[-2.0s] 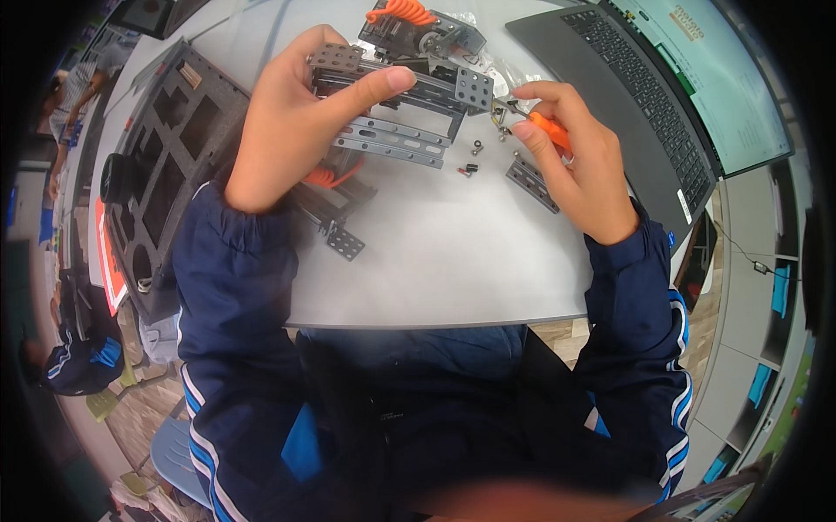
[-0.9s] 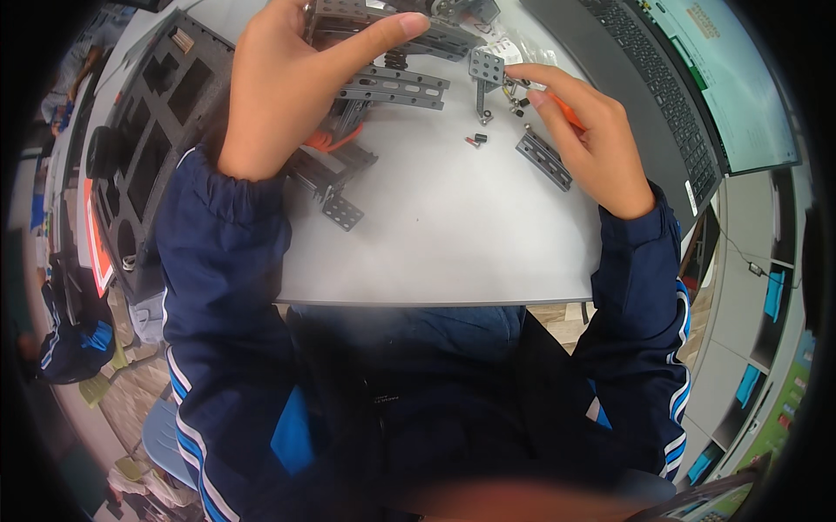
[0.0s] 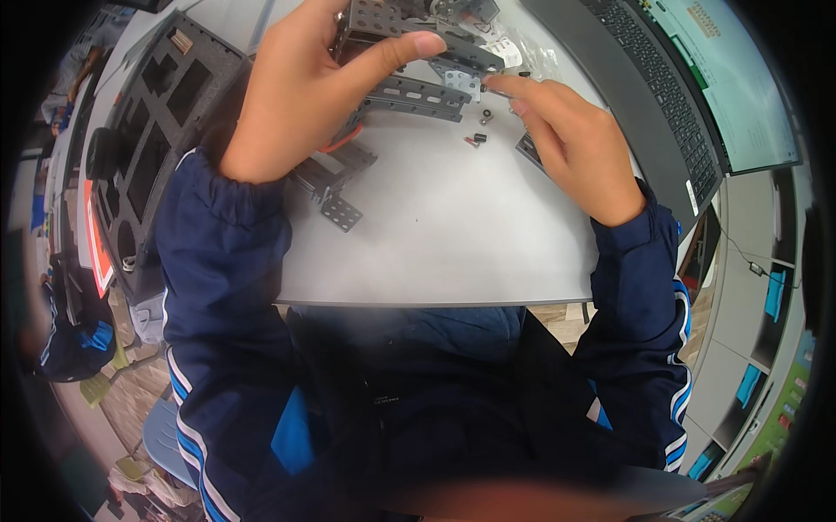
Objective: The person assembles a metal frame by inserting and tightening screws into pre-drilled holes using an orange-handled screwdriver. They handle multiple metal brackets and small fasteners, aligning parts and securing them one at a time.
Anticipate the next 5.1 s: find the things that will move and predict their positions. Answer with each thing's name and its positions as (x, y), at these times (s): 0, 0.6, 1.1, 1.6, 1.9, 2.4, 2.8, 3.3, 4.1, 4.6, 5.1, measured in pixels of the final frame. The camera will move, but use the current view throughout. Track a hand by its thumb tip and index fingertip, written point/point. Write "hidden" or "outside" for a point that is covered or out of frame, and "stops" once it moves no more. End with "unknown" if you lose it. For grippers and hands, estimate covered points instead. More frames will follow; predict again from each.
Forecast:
orange-handled screwdriver: (529, 104) (538, 116) (540, 115) (511, 107) (497, 101) (504, 104) (518, 98) (518, 90) (536, 89) (522, 107) (518, 105)
gray metal frame assembly: (411, 65) (416, 64) (410, 63) (391, 34) (388, 36) (389, 46) (391, 49) stops
small perforated metal bracket: (461, 85) (457, 80) (449, 86) (441, 93) (436, 93) (442, 91) (450, 83) stops
left hand: (423, 47)/(393, 22) (432, 31)/(411, 11) (418, 44)/(394, 31) outside outside outside outside stops
right hand: (526, 106)/(494, 83) (517, 106)/(490, 82) (516, 106)/(496, 83) (483, 93)/(478, 79) (470, 94)/(469, 81) (475, 92)/(471, 75) (496, 91)/(489, 76) (490, 89)/(484, 73) (507, 90)/(500, 73) (496, 107)/(482, 94) (496, 105)/(483, 91)

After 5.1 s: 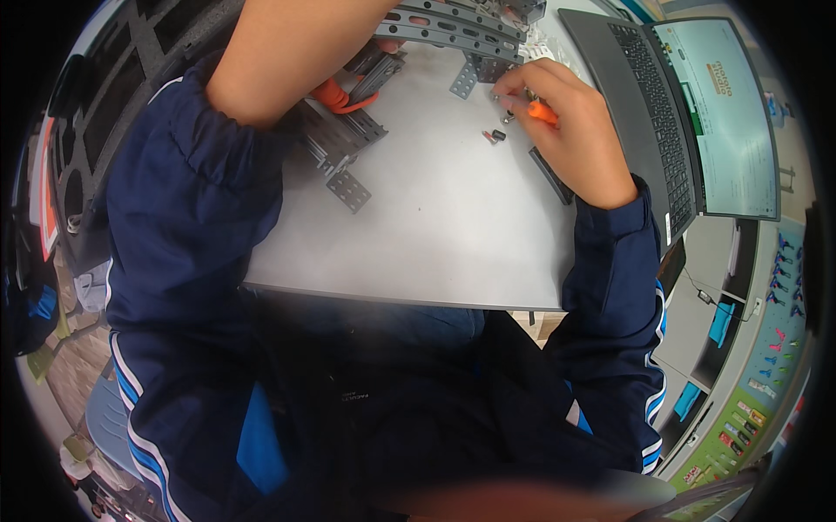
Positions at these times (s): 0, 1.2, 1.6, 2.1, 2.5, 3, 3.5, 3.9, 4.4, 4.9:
orange-handled screwdriver: (537, 111) (530, 111) (536, 110) (539, 107) (533, 103) (553, 92) (625, 101) (604, 149) (593, 157) (604, 157)
gray metal frame assembly: (449, 23) (454, 23) (453, 23) (455, 24) (453, 23) (456, 23) (477, 96) (472, 199) (446, 207) (436, 205)
small silver screw: hidden hidden hidden hidden hidden (514, 80) (559, 62) (534, 98) (528, 107) (505, 95)
left hand: outside outside outside outside outside outside (494, 95)/(487, 69) (551, 120)/(510, 98) (520, 100)/(498, 122) (497, 79)/(487, 113)
right hand: (514, 105)/(505, 89) (517, 110)/(506, 87) (520, 107)/(508, 82) (526, 103)/(513, 82) (526, 105)/(509, 81) (532, 87)/(530, 71) (570, 78)/(570, 48) (542, 118)/(556, 75) (532, 121)/(563, 67) (540, 117)/(562, 83)

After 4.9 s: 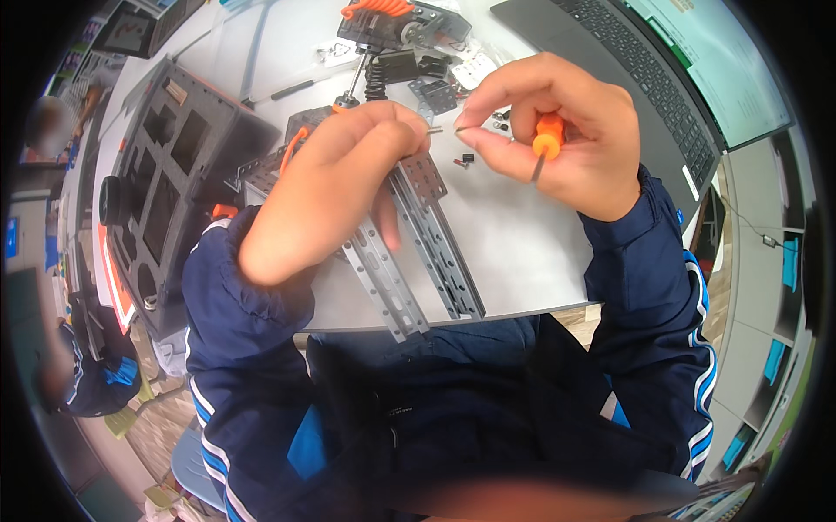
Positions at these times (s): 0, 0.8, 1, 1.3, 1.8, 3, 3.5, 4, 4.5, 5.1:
orange-handled screwdriver: (546, 144) (525, 96) (514, 106) (517, 106) (546, 72) (631, 196) (545, 104) (614, 76) (539, 142) (534, 126)
gray metal frame assembly: (408, 243) (409, 222) (409, 214) (398, 191) (388, 176) (385, 170) (392, 171) (400, 174) (392, 141) (427, 154)
left hand: (415, 122)/(432, 149) (422, 105)/(425, 112) (411, 85)/(419, 96) (369, 56)/(395, 68) (348, 48)/(368, 68) (345, 46)/(371, 64) (356, 52)/(382, 66) (350, 57)/(375, 65) (306, 34)/(362, 51) (424, 144)/(446, 60)
right hand: (476, 133)/(468, 98) (497, 111)/(494, 101) (502, 121)/(497, 111) (492, 114)/(494, 104) (507, 83)/(508, 75) (600, 186)/(617, 178) (529, 119)/(532, 105) (570, 78)/(571, 73) (475, 158)/(475, 145) (490, 129)/(468, 140)

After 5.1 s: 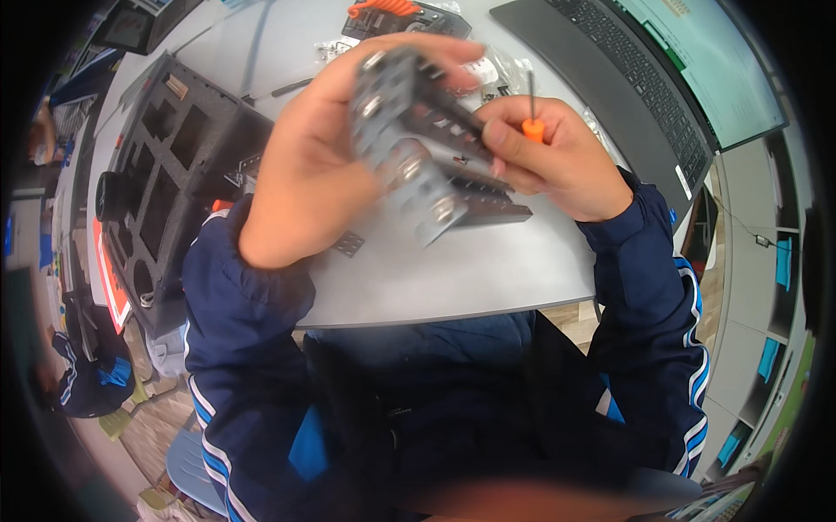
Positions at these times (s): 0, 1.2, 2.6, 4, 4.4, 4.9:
orange-handled screwdriver: (533, 125) (563, 135) (539, 173) (498, 151) (493, 128) (492, 146)
gray metal frame assembly: (431, 150) (405, 104) (410, 103) (386, 92) (391, 108) (383, 96)
left hand: (435, 138)/(452, 60) (388, 126)/(415, 84) (372, 137)/(433, 109) (356, 112)/(408, 88) (366, 127)/(411, 90) (359, 111)/(405, 81)
right hand: (491, 128)/(468, 138) (526, 127)/(520, 115) (514, 152)/(517, 212) (487, 165)/(478, 184) (508, 138)/(495, 125) (488, 152)/(477, 174)

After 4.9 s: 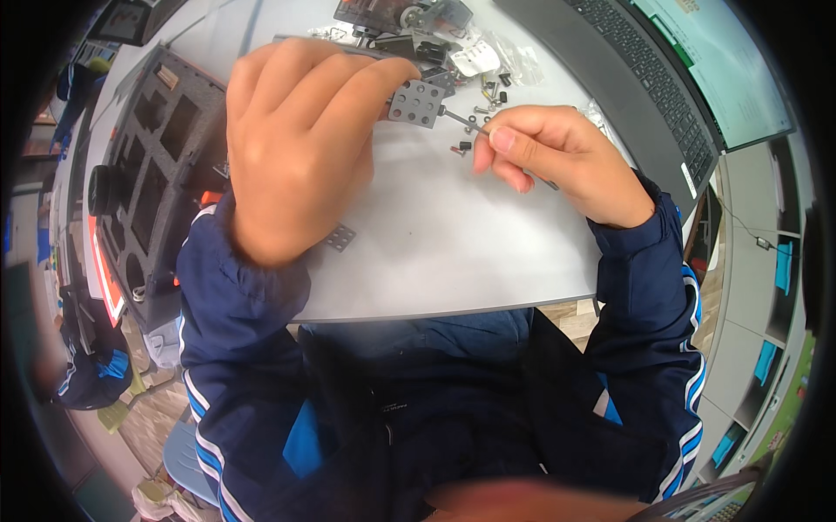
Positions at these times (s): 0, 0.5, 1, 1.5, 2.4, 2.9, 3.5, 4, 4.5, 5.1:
orange-handled screwdriver: (494, 136) (511, 106) (512, 108) (517, 109) (522, 158) (502, 115) (521, 111) (517, 102) (531, 115) (517, 103)
gray metal frame assembly: (379, 81) (380, 82) (387, 89) (384, 77) (389, 78) (393, 95) (398, 91) (388, 83) (396, 94) (393, 80)
left hand: (354, 96)/(403, 64) (350, 97)/(401, 58) (367, 103)/(401, 72) (370, 91)/(402, 60) (360, 97)/(418, 78) (366, 103)/(412, 71) (365, 95)/(412, 65) (357, 88)/(404, 62) (369, 105)/(413, 74) (378, 107)/(407, 78)
right hand: (489, 141)/(478, 165) (499, 119)/(499, 105) (505, 112)/(505, 99) (496, 110)/(500, 98) (518, 133)/(493, 178) (510, 133)/(500, 109) (515, 110)/(518, 98) (511, 112)/(520, 99) (521, 112)/(527, 89) (511, 111)/(521, 98)

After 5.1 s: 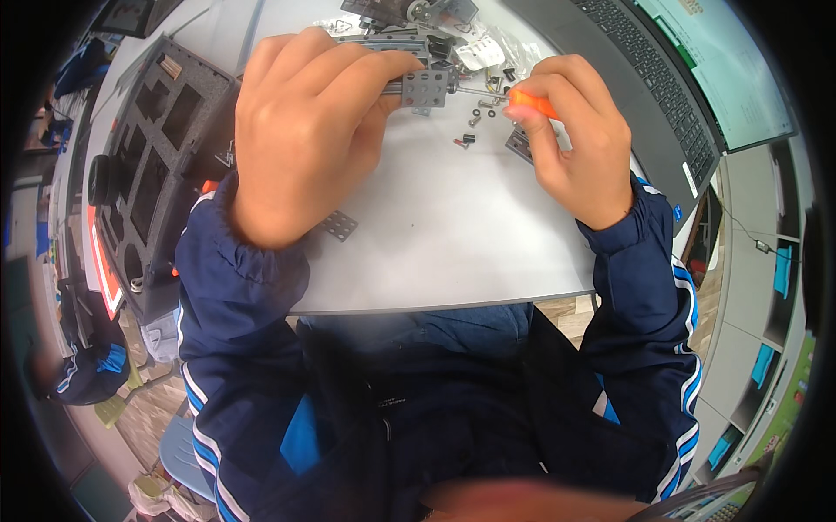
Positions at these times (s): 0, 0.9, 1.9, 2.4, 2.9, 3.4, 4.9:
orange-handled screwdriver: (519, 98) (511, 115) (513, 105) (501, 103) (521, 107) (513, 106) (551, 116)
gray metal frame assembly: (395, 72) (391, 72) (390, 71) (383, 71) (398, 91) (392, 88) (406, 87)
left hand: (379, 99)/(409, 69) (368, 102)/(406, 70) (371, 98)/(405, 63) (365, 95)/(401, 63) (375, 100)/(414, 68) (372, 97)/(409, 65) (389, 97)/(431, 57)
right hand: (512, 105)/(523, 93) (507, 126)/(517, 112) (511, 110)/(505, 94) (501, 118)/(502, 101) (512, 111)/(528, 99) (512, 112)/(520, 95) (558, 118)/(477, 107)

